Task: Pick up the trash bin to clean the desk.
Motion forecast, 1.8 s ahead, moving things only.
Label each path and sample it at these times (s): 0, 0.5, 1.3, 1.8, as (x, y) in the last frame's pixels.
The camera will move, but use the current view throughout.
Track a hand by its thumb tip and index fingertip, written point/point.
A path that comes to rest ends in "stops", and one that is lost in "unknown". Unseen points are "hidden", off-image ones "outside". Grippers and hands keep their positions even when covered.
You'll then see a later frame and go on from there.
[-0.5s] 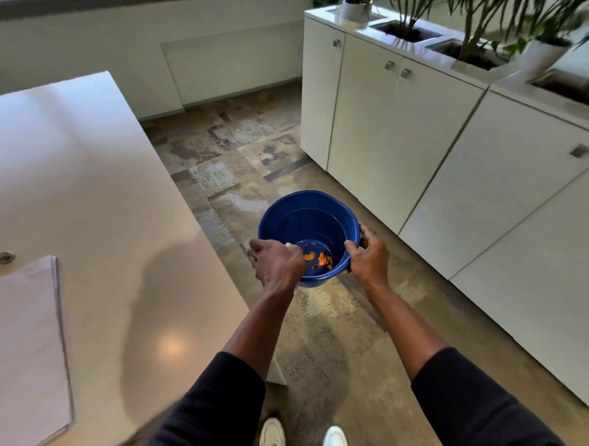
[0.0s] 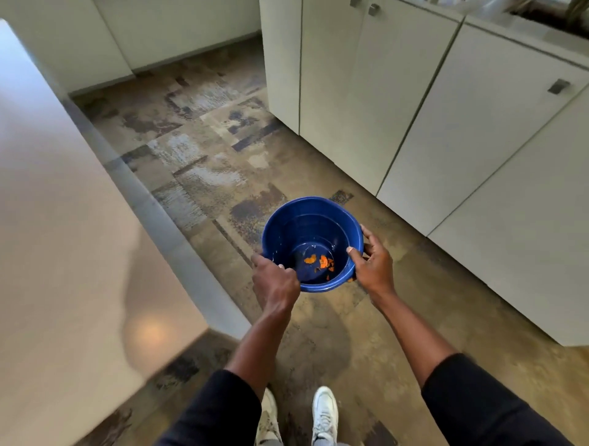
blue plastic trash bin: (312, 244) (313, 277) (309, 303) (303, 307)
left hand: (278, 271)/(268, 259) (287, 298)/(281, 290) (291, 319)/(285, 312) (286, 324)/(281, 316)
right hand: (350, 248)/(361, 226) (340, 281)/(346, 265) (329, 307)/(333, 293) (323, 312)/(327, 297)

